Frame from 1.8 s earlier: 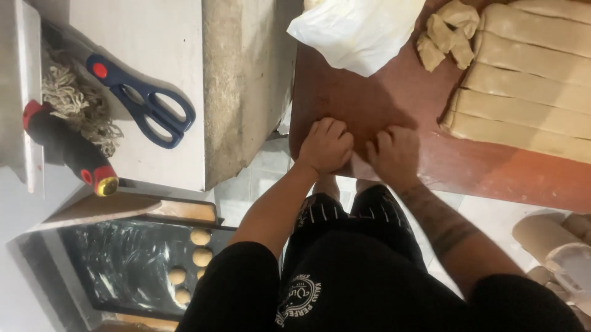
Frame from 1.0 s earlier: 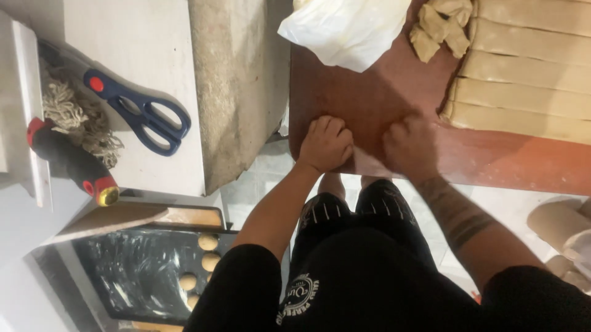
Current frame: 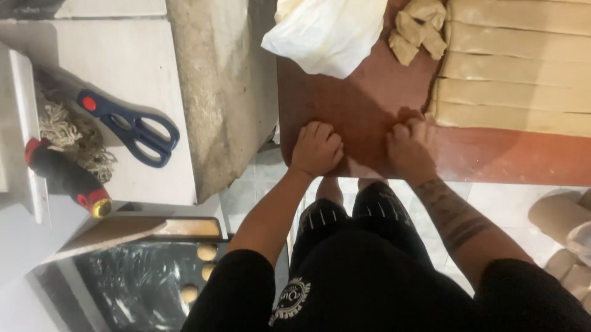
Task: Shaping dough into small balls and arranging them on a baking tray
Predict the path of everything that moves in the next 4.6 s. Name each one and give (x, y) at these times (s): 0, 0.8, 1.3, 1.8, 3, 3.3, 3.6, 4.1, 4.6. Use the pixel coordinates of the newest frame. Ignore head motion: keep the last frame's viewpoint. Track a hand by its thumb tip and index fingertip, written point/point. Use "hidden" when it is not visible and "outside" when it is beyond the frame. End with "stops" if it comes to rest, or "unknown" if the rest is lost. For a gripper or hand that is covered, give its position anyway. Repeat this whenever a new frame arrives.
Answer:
small dough ball: hidden hidden hidden hidden (384, 139) (379, 124) (374, 110) (366, 86) (369, 90)
left hand: (339, 144)/(332, 145) (341, 143)/(333, 143) (341, 144)/(333, 144) (342, 143)/(334, 142) (339, 143)/(333, 144) (340, 143)/(333, 145) (339, 143)/(332, 145) (339, 145)/(334, 143) (326, 150)/(318, 133)
right hand: (388, 132)/(396, 133) (380, 118)/(392, 118) (357, 128)/(374, 125) (375, 135)/(388, 128) (405, 121)/(401, 111) (375, 145)/(385, 136) (374, 150)/(389, 146) (353, 87)/(372, 74) (395, 161)/(400, 152)

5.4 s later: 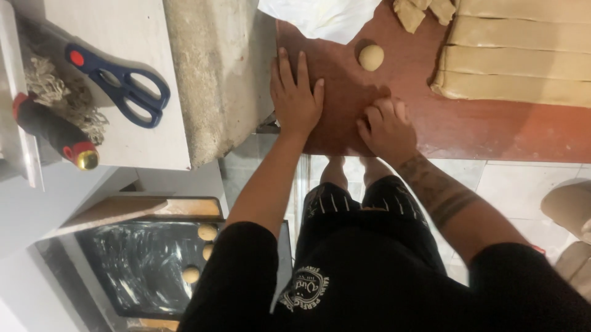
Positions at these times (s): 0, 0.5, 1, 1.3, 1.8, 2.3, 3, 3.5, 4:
right hand: (362, 122)/(371, 114) (372, 125)/(387, 129) (373, 106)/(385, 102) (384, 120)/(392, 118) (366, 109)/(373, 107) (365, 131)/(374, 130) (367, 128)/(373, 123) (375, 104)/(386, 101) (361, 122)/(371, 123)

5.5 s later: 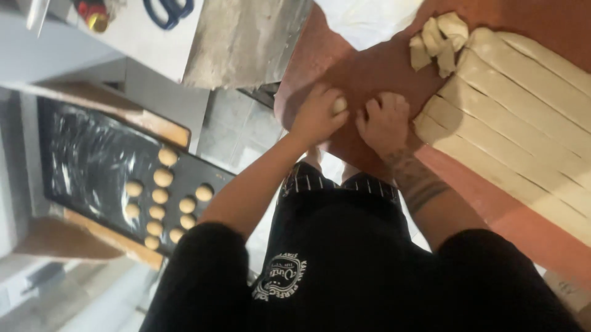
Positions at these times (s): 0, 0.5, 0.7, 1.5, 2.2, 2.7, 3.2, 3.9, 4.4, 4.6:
small dough ball: (339, 105) (258, 216) (255, 225) (183, 249) (175, 254) (162, 259) (177, 255) (205, 247) hidden hidden
small dough ball: hidden hidden hidden hidden (280, 153) (209, 212) (209, 212) (209, 212) (209, 212) hidden
small piece of dough: (419, 53) (419, 53) (419, 53) (419, 53) (419, 53) (419, 53) (419, 53) (416, 48) (349, 135) (348, 136)
small piece of dough: (432, 38) (432, 38) (432, 38) hidden hidden hidden hidden (441, 34) (361, 139) (356, 148)
left hand: (347, 116)/(341, 94) (273, 216)/(265, 209) (270, 224)/(263, 220) (196, 245)/(191, 241) (191, 253)/(184, 240) (184, 251)/(171, 245) (200, 221)/(194, 213) (272, 192)/(274, 183) (360, 137)/(350, 128) (365, 136)/(357, 129)
right hand: (361, 114)/(372, 114) (346, 129)/(353, 126) (349, 107)/(355, 103) (332, 126)/(342, 126) (255, 172)/(262, 163) (188, 228)/(174, 219) (339, 152)/(355, 140) (408, 65)/(428, 41) (348, 153)/(357, 126) (383, 167)/(384, 145)

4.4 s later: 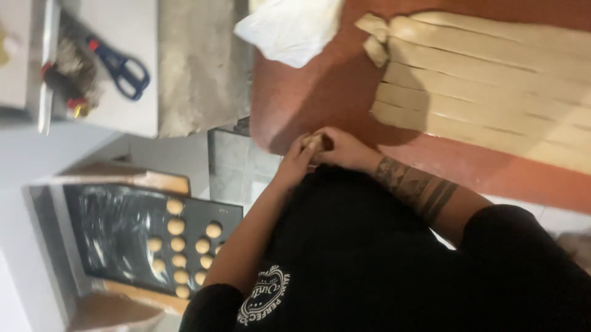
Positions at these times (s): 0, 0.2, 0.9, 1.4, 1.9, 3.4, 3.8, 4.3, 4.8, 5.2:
small piece of dough: (310, 143) (312, 144) (290, 157) (276, 161) (284, 156) (300, 130) hidden hidden hidden hidden
small piece of dough: (318, 143) (320, 152) (300, 162) (303, 159) (308, 157) (353, 129) hidden hidden hidden hidden
left hand: (313, 141)/(308, 137) (322, 140)/(316, 136) (303, 156)/(297, 153) (279, 160)/(277, 157) (276, 146)/(284, 142) (297, 131)/(295, 113) (291, 108)/(285, 105) (298, 107)/(295, 105) (298, 122)/(295, 120) (287, 125)/(282, 123)
right hand: (309, 158)/(313, 133) (343, 161)/(343, 142) (434, 136)/(477, 147) (300, 147)/(313, 134) (306, 157)/(307, 138) (353, 135)/(356, 123) (310, 108)/(319, 101) (318, 113)/(328, 112) (315, 122)/(321, 118) (314, 124)/(324, 120)

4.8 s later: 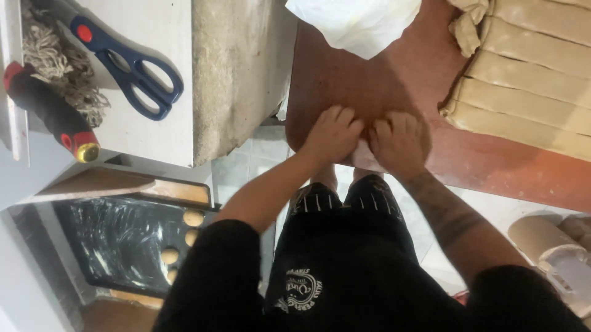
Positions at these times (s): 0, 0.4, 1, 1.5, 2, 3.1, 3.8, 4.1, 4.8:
left hand: (357, 125)/(352, 123) (340, 127)/(334, 126) (357, 97)/(353, 91) (359, 117)/(354, 115) (345, 120)/(337, 117) (346, 111)/(337, 112) (349, 106)/(340, 104) (340, 117)/(332, 114) (345, 104)/(339, 103)
right hand: (376, 125)/(386, 121) (372, 126)/(386, 122) (378, 98)/(393, 94) (368, 128)/(377, 117) (387, 123)/(393, 111) (380, 120)/(394, 110) (381, 114)/(394, 107) (374, 117)/(393, 112) (382, 113)/(396, 99)

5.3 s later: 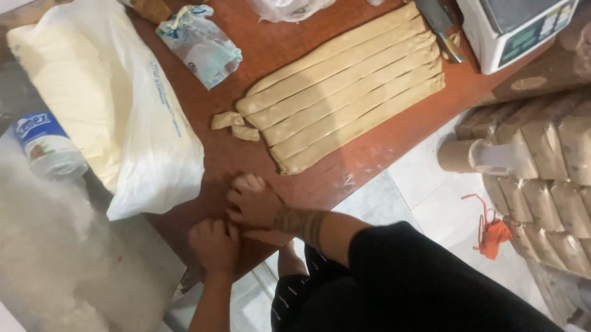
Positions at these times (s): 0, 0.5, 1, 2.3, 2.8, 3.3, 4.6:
left hand: (222, 221)/(219, 233) (225, 233)/(219, 239) (219, 223)/(215, 230) (209, 225)/(206, 231) (228, 232)/(224, 240) (216, 230)/(211, 236) (248, 255)/(226, 250)
right hand: (226, 209)/(235, 199) (245, 216)/(248, 202) (226, 206)/(234, 197) (238, 208)/(239, 194) (242, 220)/(242, 209) (239, 211)/(242, 198) (276, 208)/(259, 198)

